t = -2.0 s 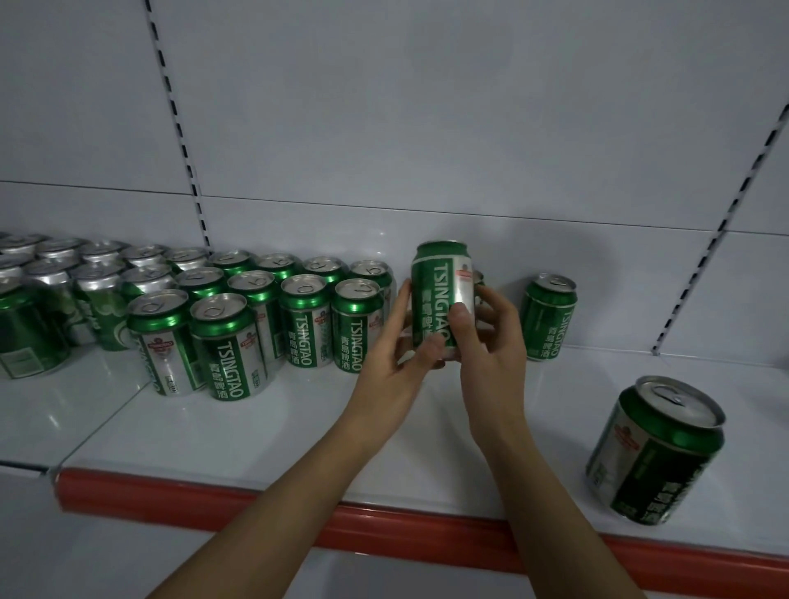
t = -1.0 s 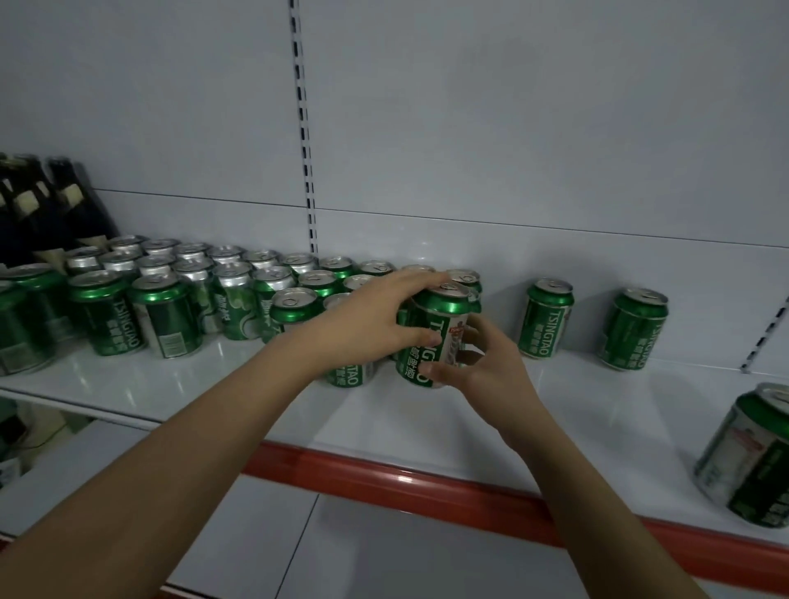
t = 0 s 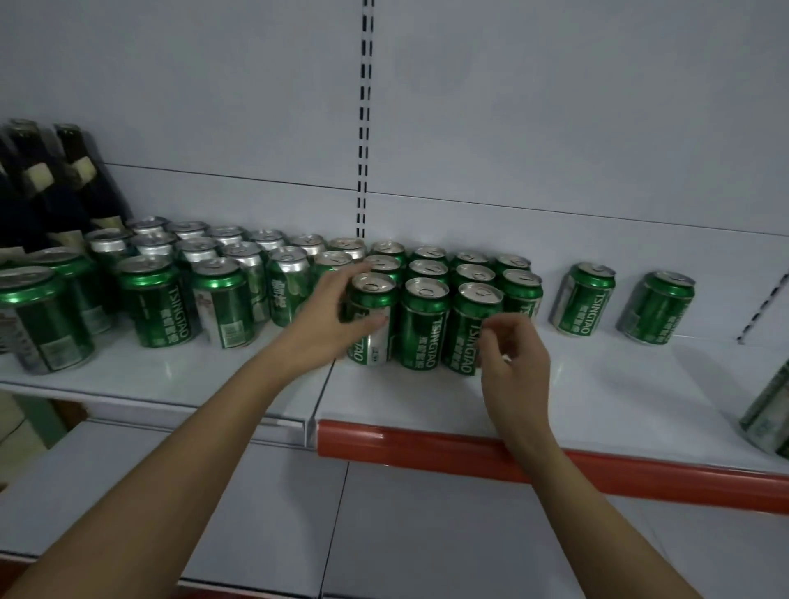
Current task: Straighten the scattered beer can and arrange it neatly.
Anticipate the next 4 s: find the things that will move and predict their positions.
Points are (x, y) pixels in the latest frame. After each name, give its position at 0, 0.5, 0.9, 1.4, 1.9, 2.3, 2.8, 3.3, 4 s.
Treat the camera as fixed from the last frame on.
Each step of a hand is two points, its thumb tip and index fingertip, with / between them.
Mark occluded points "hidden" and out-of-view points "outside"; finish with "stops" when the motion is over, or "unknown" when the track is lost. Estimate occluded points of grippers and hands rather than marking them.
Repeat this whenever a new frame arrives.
green Tsingtao beer can: (769, 414) (769, 414) (769, 414) (769, 414) (788, 401) (770, 398) (771, 380) (665, 338) (525, 331)
left hand: (385, 316)/(376, 266) (384, 334)/(370, 270) (505, 315)/(490, 291) outside/(773, 370) outside outside outside (718, 308)/(706, 298) (545, 330)/(550, 279)
right hand: (485, 333)/(482, 329) (469, 352)/(461, 353) (513, 337)/(516, 361) outside outside outside/(788, 392) outside/(777, 364) (717, 327)/(663, 317) (527, 350)/(539, 315)

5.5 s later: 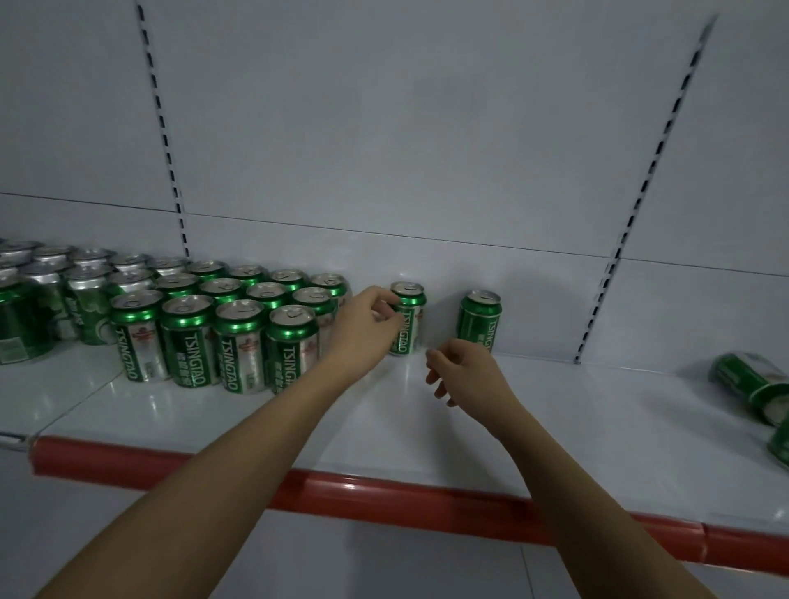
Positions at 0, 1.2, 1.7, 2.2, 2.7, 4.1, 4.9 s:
green Tsingtao beer can: (406, 317) (405, 291) (415, 294) (419, 302) (373, 392) (237, 397) (371, 305)
left hand: (400, 310)/(398, 297) (400, 269)/(387, 256) (424, 273)/(397, 250) (427, 279)/(410, 239) (402, 392)/(368, 309) (238, 408)/(245, 343) (367, 301)/(386, 260)
right hand: (431, 349)/(428, 366) (405, 308)/(419, 281) (431, 296)/(421, 285) (414, 306)/(419, 284) (355, 423)/(378, 359) (196, 423)/(252, 368) (352, 320)/(386, 288)

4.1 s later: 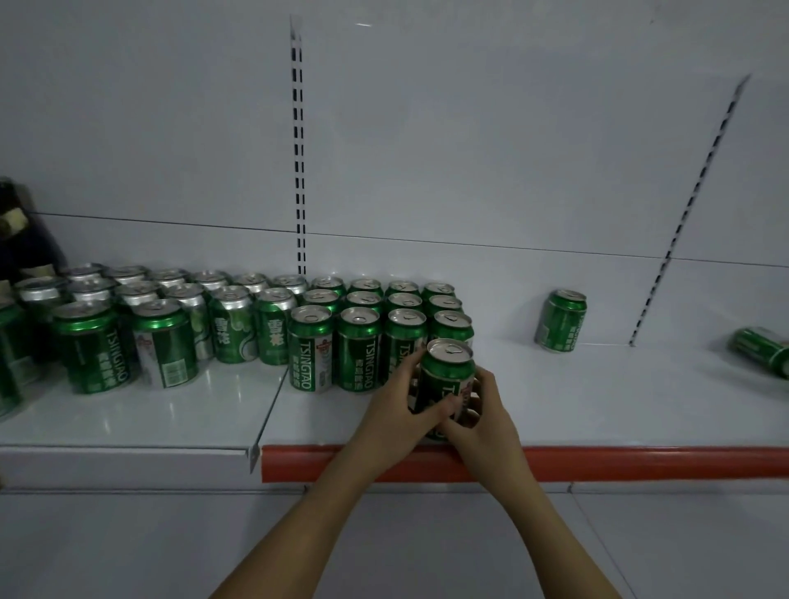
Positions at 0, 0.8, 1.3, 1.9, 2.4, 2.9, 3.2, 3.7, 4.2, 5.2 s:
green Tsingtao beer can: (445, 389) (521, 303) (482, 313) (490, 311) stops
green Tsingtao beer can: (562, 320) (562, 320) (562, 320) (562, 320) (562, 320) (565, 319) (557, 315) (563, 293) (560, 302) (512, 326)
left hand: (458, 397)/(428, 344) (523, 301)/(522, 267) (477, 313)/(476, 289) (534, 268)/(529, 261) (568, 281)/(570, 280) (578, 317)/(555, 298) (562, 314)/(544, 295) (557, 280)/(548, 280) (576, 284)/(542, 276) (530, 313)/(517, 297)
right hand: (433, 411)/(453, 364) (504, 318)/(522, 290) (463, 327)/(478, 306) (495, 300)/(500, 290) (582, 285)/(576, 288) (579, 324)/(569, 313) (564, 324)/(558, 304) (569, 299)/(564, 286) (575, 306)/(555, 296) (516, 344)/(514, 315)

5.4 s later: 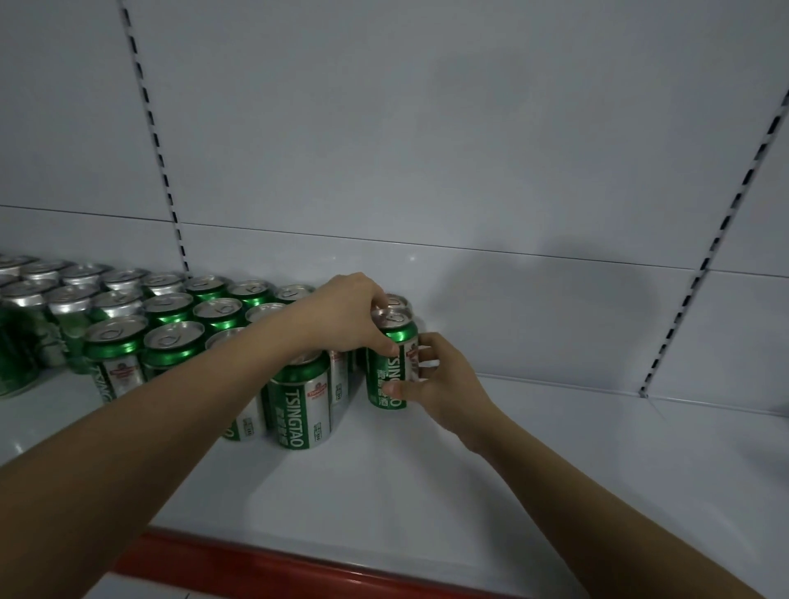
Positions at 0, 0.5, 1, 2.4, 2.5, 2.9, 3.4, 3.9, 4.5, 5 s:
green Tsingtao beer can: (392, 359) (377, 364) (381, 353) stops
left hand: (400, 349)/(390, 314) (387, 358)/(373, 315) (424, 309)/(408, 293) outside outside outside outside outside outside outside
right hand: (382, 387)/(401, 346) (364, 389)/(391, 349) (423, 362)/(429, 369) outside outside outside outside outside outside outside

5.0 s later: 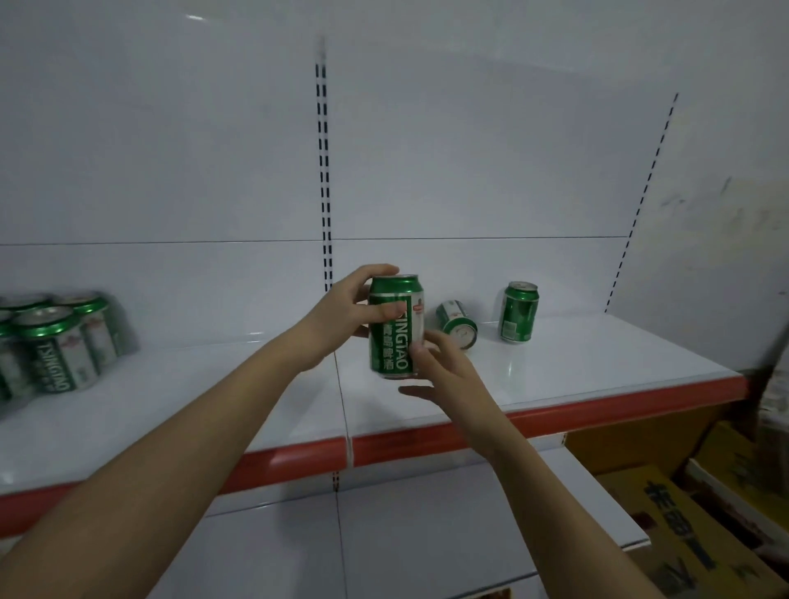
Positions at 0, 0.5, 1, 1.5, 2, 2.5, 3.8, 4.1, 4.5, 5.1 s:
green Tsingtao beer can: (396, 326) (284, 358) (120, 384) (4, 366) (13, 380) (11, 382) (18, 380) stops
left hand: (401, 305)/(400, 272) (292, 323)/(297, 296) (108, 363)/(128, 321) outside/(17, 313) (4, 363)/(26, 322) (3, 352)/(27, 306) (424, 364)/(421, 361) (454, 363)/(450, 365) (452, 328)/(445, 320) (480, 329)/(444, 308)
right hand: (409, 343)/(406, 332) (274, 389)/(295, 347) (106, 424)/(141, 358) outside/(21, 353) outside/(39, 372) (8, 413)/(71, 364) (453, 371)/(456, 396) (479, 373)/(480, 391) (475, 332)/(477, 336) (437, 305)/(446, 307)

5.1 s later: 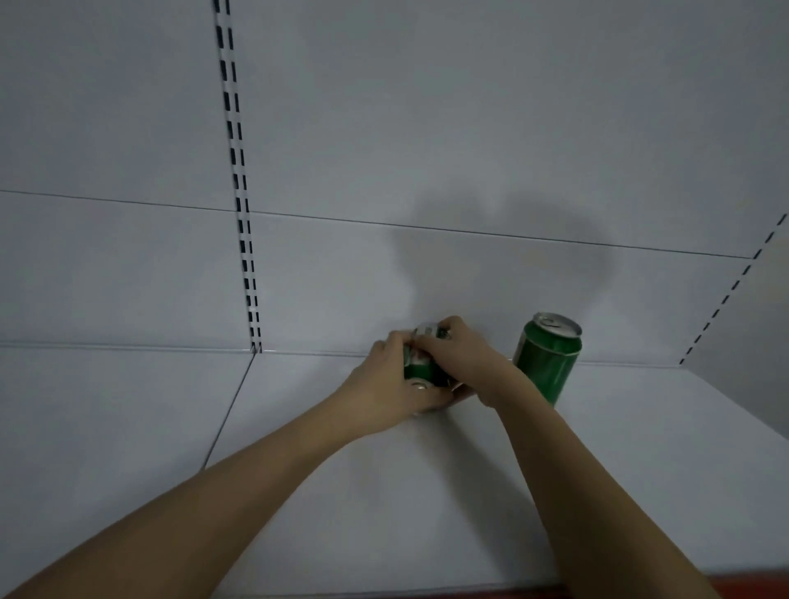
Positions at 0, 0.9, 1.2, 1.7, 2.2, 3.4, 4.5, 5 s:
green Tsingtao beer can: (425, 366) (362, 308) (368, 317) (373, 336) (330, 313) outside outside outside
left hand: (463, 398)/(423, 339) (351, 277)/(347, 255) (359, 273)/(359, 261) (382, 298)/(367, 269) (337, 274)/(326, 244) outside outside (87, 324)/(108, 329)
right hand: (413, 333)/(432, 333) (398, 309)/(366, 321) (377, 337)/(359, 320) (369, 355)/(370, 329) (318, 316)/(328, 292) outside outside (131, 363)/(162, 394)

